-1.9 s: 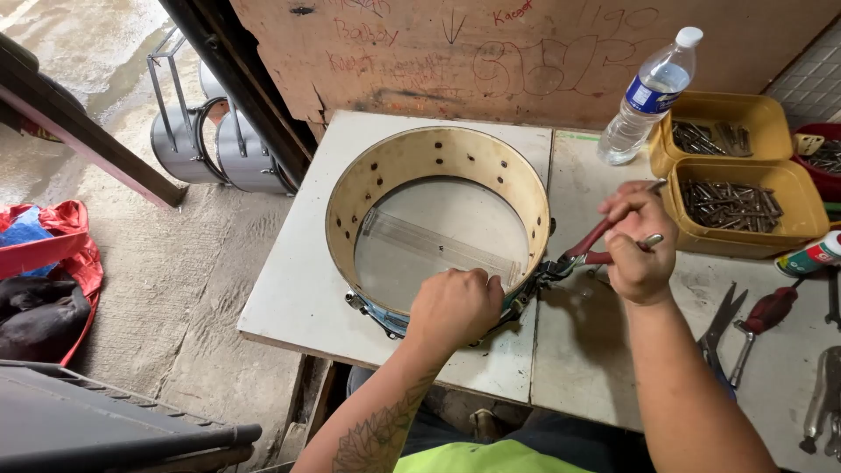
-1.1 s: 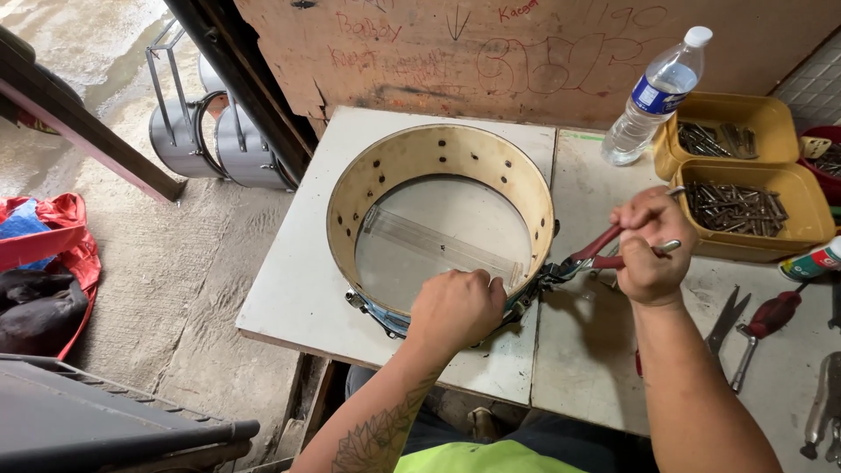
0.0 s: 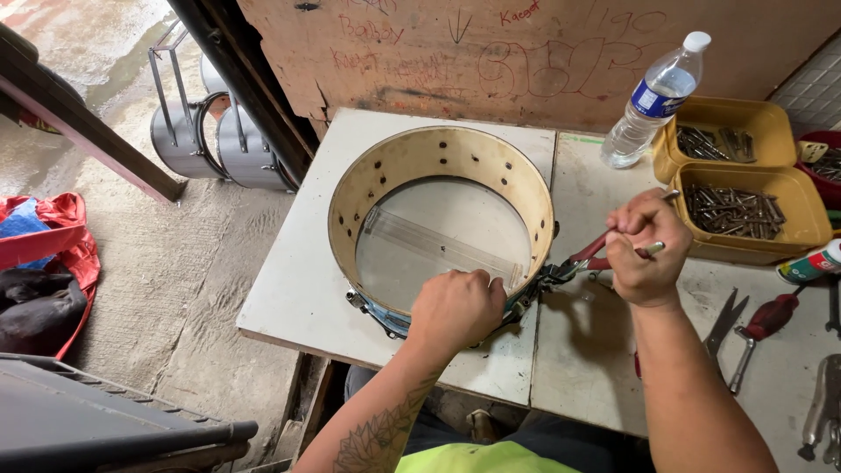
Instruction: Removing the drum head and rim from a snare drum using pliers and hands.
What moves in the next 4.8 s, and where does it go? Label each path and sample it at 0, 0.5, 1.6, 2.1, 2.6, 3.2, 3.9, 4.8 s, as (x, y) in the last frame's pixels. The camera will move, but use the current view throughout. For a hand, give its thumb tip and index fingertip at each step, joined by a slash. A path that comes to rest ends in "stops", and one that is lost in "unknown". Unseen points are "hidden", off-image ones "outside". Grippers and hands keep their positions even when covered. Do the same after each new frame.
right hand: (616, 235)/(631, 236) (607, 230)/(628, 233) (624, 226)/(636, 236) (623, 229)/(636, 232) (608, 240)/(627, 239) (613, 235)/(632, 235) (616, 224)/(632, 237) (614, 247)/(606, 173)

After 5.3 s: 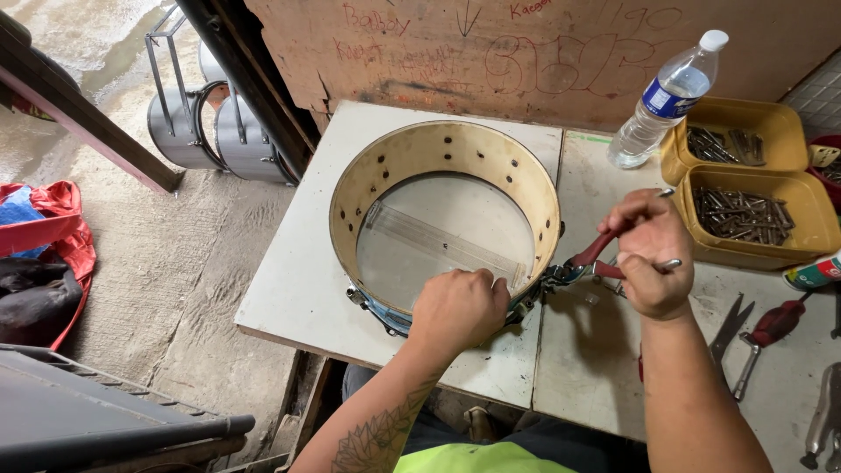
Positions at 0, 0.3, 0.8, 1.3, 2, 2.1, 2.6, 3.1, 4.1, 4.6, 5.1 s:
right hand: (624, 256)/(625, 216) (623, 233)/(639, 240) (622, 233)/(641, 245) (617, 258)/(624, 210) (643, 254)/(644, 178) (636, 255)/(639, 178) (634, 257)/(633, 179) (631, 242)/(629, 228) (618, 251)/(634, 241) (613, 238)/(633, 234) (624, 228)/(638, 229)

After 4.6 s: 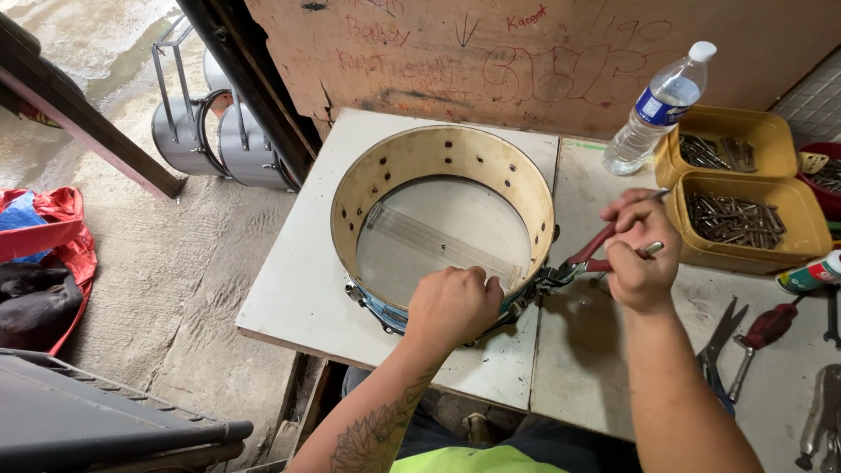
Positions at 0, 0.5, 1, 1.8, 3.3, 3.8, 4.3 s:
right hand: (607, 240)/(626, 236) (617, 230)/(630, 230) (623, 232)/(641, 237) (613, 237)/(631, 236) (625, 242)/(624, 171) (620, 249)/(620, 177) (618, 252)/(619, 177)

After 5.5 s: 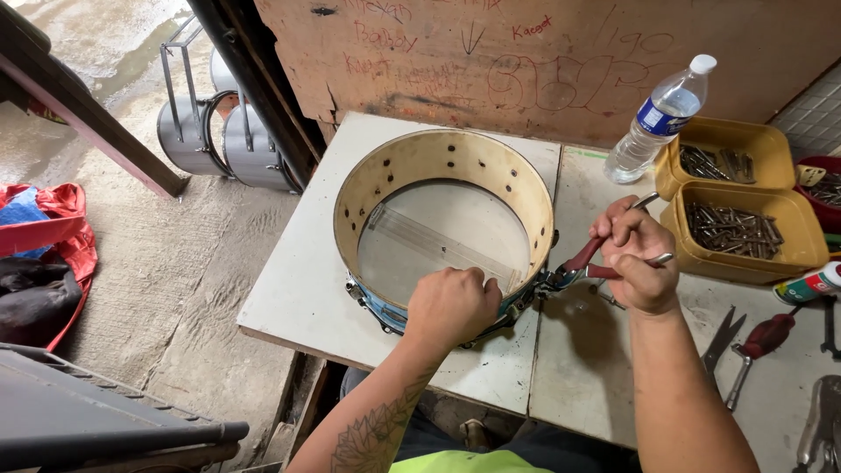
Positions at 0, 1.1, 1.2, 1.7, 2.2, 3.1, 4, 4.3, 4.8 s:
right hand: (609, 260)/(624, 248) (603, 260)/(615, 245) (605, 256)/(621, 246) (607, 257)/(618, 245) (607, 248)/(624, 242) (595, 268)/(611, 253) (607, 233)/(621, 238) (600, 250)/(614, 242) (623, 246)/(642, 250)

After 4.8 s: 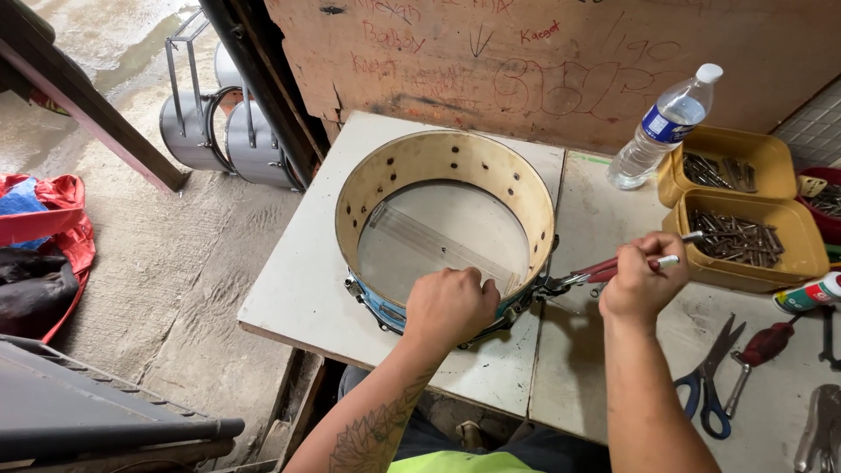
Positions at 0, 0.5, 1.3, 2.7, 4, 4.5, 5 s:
red-handled pliers: (601, 271) (590, 267) (581, 263) (596, 270) (586, 262) stops
right hand: (626, 251)/(645, 256) (606, 245)/(622, 248) (596, 264)/(603, 249) (627, 250)/(637, 253) (618, 251)/(627, 183) (612, 267)/(618, 202) (611, 267)/(639, 216)

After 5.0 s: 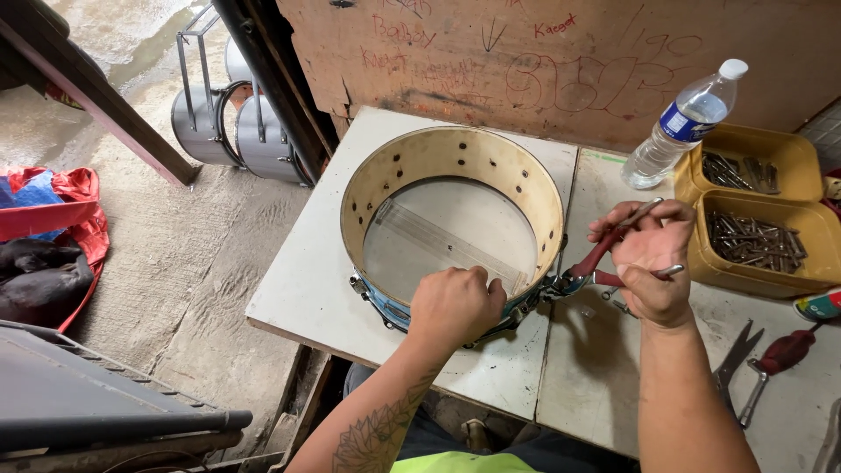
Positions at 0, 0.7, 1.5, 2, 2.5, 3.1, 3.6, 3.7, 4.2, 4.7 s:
red-handled pliers: (595, 267) (607, 265) (611, 231) (613, 232) (620, 231) (620, 233) (605, 232) (611, 233) (607, 229) (616, 228)
left hand: (493, 281)/(469, 309) (504, 277)/(480, 306) (557, 304)/(535, 310) (555, 308)/(533, 314) (557, 303)/(525, 316) stops
right hand: (626, 270)/(657, 218) (637, 238)/(665, 222) (637, 227)/(647, 149) (633, 224)/(662, 158) (651, 204)/(673, 183) (656, 197)/(674, 180) (633, 221)/(631, 165) (636, 205)/(656, 170) (642, 214)/(624, 149) (663, 218)/(681, 168)

